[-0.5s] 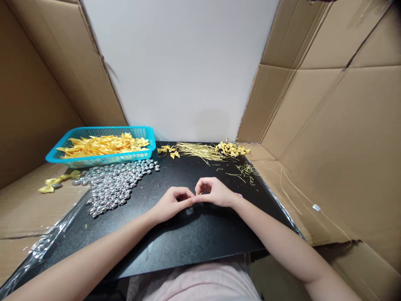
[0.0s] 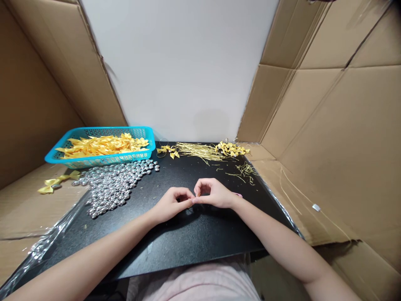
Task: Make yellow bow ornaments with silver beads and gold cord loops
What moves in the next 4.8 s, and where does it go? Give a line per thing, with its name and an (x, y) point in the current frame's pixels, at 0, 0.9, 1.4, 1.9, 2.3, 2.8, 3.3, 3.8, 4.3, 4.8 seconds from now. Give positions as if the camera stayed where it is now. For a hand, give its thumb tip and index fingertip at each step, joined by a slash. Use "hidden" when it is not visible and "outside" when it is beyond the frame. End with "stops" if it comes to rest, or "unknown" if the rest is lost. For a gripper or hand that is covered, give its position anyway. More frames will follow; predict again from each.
left hand: (198, 201)/(194, 206) (198, 201)/(193, 207) (197, 200)/(192, 206) (194, 195)/(192, 197) (194, 195)/(191, 199) (192, 195)/(193, 200) (191, 192)/(191, 197) (189, 194)/(189, 195) (191, 197)/(193, 199) (192, 195)/(192, 198)
right hand: (193, 207)/(198, 197) (193, 202)/(199, 193) (193, 199)/(195, 194) (193, 199)/(194, 196) (194, 195)/(190, 191) (195, 197)/(191, 190) (193, 199)/(191, 190) (194, 199)/(192, 189) stops

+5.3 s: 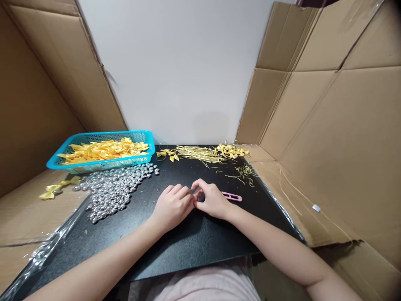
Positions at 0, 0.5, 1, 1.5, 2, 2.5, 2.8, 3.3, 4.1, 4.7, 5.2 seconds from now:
gold cord loop: (193, 199) (191, 200) (189, 201) (188, 198) (188, 197) (190, 199) (191, 200) (190, 199) (192, 199) (191, 202) (191, 208)
pink thread snips: (231, 196) (231, 196) (231, 196) (231, 196) (231, 196) (231, 196) (231, 196) (231, 196) (231, 196) (223, 194) (223, 189)
left hand: (192, 197)/(190, 202) (189, 196)/(188, 201) (187, 194)/(187, 199) (184, 194)/(185, 199) (182, 194)/(186, 189) (187, 196)/(189, 200) (187, 197)/(188, 202) (186, 193)/(187, 198) (187, 190)/(189, 196) (189, 191)/(191, 195) (191, 193)/(193, 197)
right hand: (197, 203)/(192, 193) (194, 201)/(191, 192) (190, 199)/(190, 202) (190, 199)/(191, 205) (191, 198)/(193, 203) (192, 198)/(195, 205) (194, 200)/(203, 205) (194, 199)/(204, 204) (191, 194)/(193, 202) (220, 196)/(220, 187) (224, 192)/(223, 193)

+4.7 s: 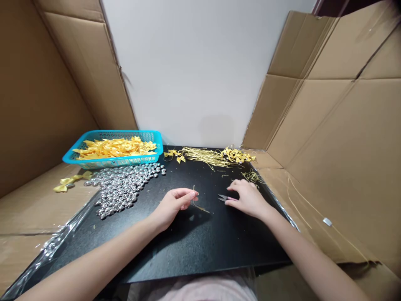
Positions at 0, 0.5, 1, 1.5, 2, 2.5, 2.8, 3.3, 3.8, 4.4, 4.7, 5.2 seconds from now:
gold cord loop: (197, 205) (198, 211) (197, 214) (197, 215) (198, 215) (198, 215) (198, 212) (214, 198) (251, 182) (251, 184) (250, 184) (227, 191)
pink thread snips: (229, 200) (230, 195) (216, 200) (217, 200) (216, 201) (217, 201) (218, 198) (240, 184) (261, 186) (260, 186) stops
left hand: (196, 194)/(197, 198) (198, 197)/(199, 201) (200, 202)/(198, 208) (201, 202)/(198, 209) (201, 203)/(199, 210) (201, 203)/(199, 209) (201, 200)/(200, 206) (232, 178)/(230, 183) (256, 178)/(252, 182) (253, 179)/(252, 183) (252, 180)/(251, 183) (243, 170)/(241, 174)
right hand: (225, 202)/(226, 192) (230, 198)/(229, 198) (214, 199)/(215, 205) (213, 199)/(215, 206) (213, 200)/(214, 207) (213, 200)/(215, 206) (216, 195)/(216, 202) (238, 182)/(238, 189) (259, 182)/(259, 190) (259, 183)/(258, 191) (259, 183)/(258, 191) (256, 186)/(256, 189)

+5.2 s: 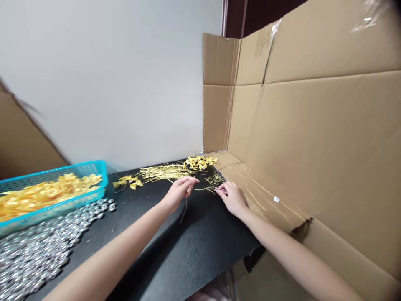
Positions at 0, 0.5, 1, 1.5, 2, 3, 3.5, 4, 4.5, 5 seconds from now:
gold cord loop: (185, 207) (162, 194) (174, 224) (172, 232) hidden hidden (173, 224) (169, 228) (167, 233) hidden
pink thread snips: (220, 191) (218, 194) (215, 197) stops
yellow ribbon bow: hidden hidden hidden hidden hidden (66, 183) (95, 170) (153, 222) (151, 225) (155, 227)
left hand: (197, 180)/(198, 183) (172, 161)/(174, 166) (169, 249)/(172, 251) (165, 273)/(176, 258) (89, 221)/(96, 219) (69, 185)/(67, 179) (85, 174)/(93, 171) (151, 225)/(151, 213) (146, 230)/(150, 233) (150, 228)/(150, 228)
right hand: (218, 190)/(219, 192) (192, 193)/(192, 188) (182, 189)/(181, 189) (166, 190)/(175, 198) (175, 190)/(168, 190) (163, 217)/(167, 219) (169, 200)/(175, 203) (163, 206)/(170, 213) (159, 212)/(163, 217) (156, 219)/(158, 223)

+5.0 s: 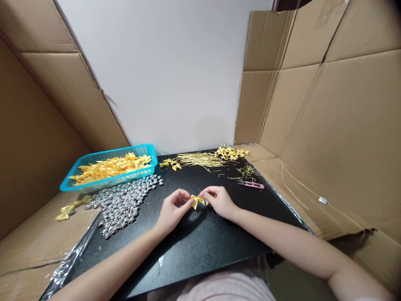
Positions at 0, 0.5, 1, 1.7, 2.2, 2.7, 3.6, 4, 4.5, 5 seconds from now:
yellow ribbon bow: (198, 201) (199, 191) (200, 204) (199, 204) (197, 198) (198, 200) (198, 200) (198, 202) (199, 209) (200, 214)
left hand: (194, 201)/(194, 201) (192, 192)/(190, 194) (199, 203)/(199, 204) (198, 204)/(200, 206) (196, 195)/(195, 199) (193, 201)/(194, 203) (194, 202)/(194, 207) (195, 200)/(194, 204) (198, 203)/(197, 206) (199, 210)/(198, 213)
right hand: (199, 194)/(200, 198) (205, 182)/(204, 187) (205, 196)/(211, 196) (204, 201)/(206, 203) (199, 196)/(206, 193) (202, 201)/(206, 199) (202, 201)/(206, 205) (202, 203)/(207, 205) (203, 213)/(212, 204) (202, 216)/(210, 208)

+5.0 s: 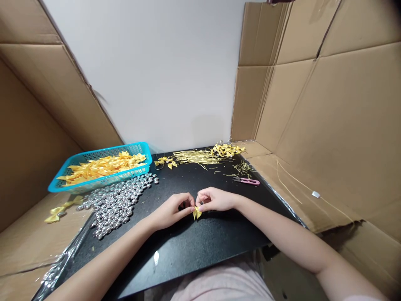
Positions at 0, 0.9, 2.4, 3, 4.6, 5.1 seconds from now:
gold cord loop: hidden hidden hidden (205, 207) (214, 209) hidden
yellow ribbon bow: (196, 212) (195, 215) (194, 201) (192, 196) (194, 199) (201, 201)
left hand: (195, 208)/(194, 211) (196, 211)/(191, 218) (199, 207)/(191, 207) (199, 198)/(191, 200) (198, 205)/(196, 201) (201, 207)/(202, 201)
right hand: (198, 213)/(206, 205) (197, 213)/(200, 211) (196, 199)/(202, 202) (194, 191)/(201, 195) (196, 198)/(206, 195) unknown

